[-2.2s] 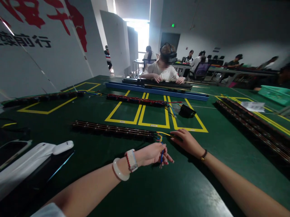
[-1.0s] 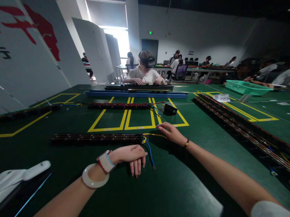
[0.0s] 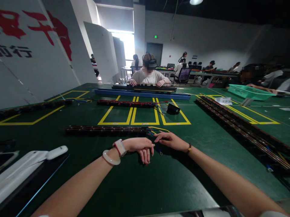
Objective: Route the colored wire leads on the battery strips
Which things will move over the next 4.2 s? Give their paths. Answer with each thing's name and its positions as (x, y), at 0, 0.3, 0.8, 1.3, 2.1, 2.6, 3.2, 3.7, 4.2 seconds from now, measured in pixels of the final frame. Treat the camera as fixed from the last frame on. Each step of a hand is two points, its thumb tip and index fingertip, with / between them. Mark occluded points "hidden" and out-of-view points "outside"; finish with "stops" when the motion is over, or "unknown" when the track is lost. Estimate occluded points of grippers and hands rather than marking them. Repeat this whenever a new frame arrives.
black battery strip with colored wire leads: (108, 130) (108, 130) (106, 129) (132, 107) (135, 108) stops
black battery strip with colored wire leads: hidden hidden hidden hidden (231, 122) (234, 129) (212, 105) (130, 121) (106, 129)
left hand: (156, 146)/(153, 156) (156, 148)/(153, 157) (157, 146)/(153, 155) (158, 146)/(153, 154) (159, 143)/(154, 152) (159, 144)/(154, 151) (159, 145)/(154, 153) (156, 152)/(153, 160) (154, 154)/(155, 162)
right hand: (159, 142)/(155, 144) (152, 137)/(148, 128) (142, 132)/(144, 126) (155, 112)/(157, 109) (222, 123)/(229, 119) (228, 125)/(236, 126) (214, 110)/(220, 108) (132, 124)/(138, 120) (109, 133)/(112, 125)

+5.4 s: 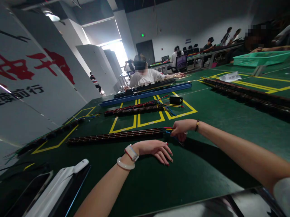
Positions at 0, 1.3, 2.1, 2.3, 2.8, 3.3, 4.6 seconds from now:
black battery strip with colored wire leads: (119, 136) (112, 140) (111, 139) (111, 140) stops
left hand: (168, 144)/(173, 156) (166, 134)/(173, 138) (168, 136)/(171, 138) (169, 137)/(173, 138) (173, 140)/(177, 140) (170, 138)/(173, 143) (168, 139)/(173, 143)
right hand: (171, 137)/(176, 139) (167, 142)/(169, 142) (168, 142)/(167, 141) (168, 144)/(167, 141) (174, 142)/(176, 144) (171, 131)/(174, 132) (175, 141)/(181, 142)

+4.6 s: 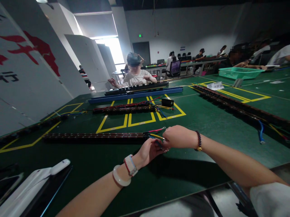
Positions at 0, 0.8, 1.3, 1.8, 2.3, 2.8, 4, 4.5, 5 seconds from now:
left hand: (158, 139)/(162, 143) (161, 140)/(165, 144) (157, 138)/(161, 143) (158, 138)/(159, 144) (158, 144)/(151, 155) (157, 144)/(162, 147) (158, 138)/(163, 141) (159, 139)/(162, 139) (157, 135)/(163, 138)
right hand: (164, 141)/(170, 142) (132, 128)/(134, 130) (157, 125)/(157, 125) (158, 131)/(157, 132) (157, 131)/(157, 132) (157, 130)/(158, 132) (159, 142)/(162, 144) (159, 142)/(161, 142) (156, 140)/(158, 142)

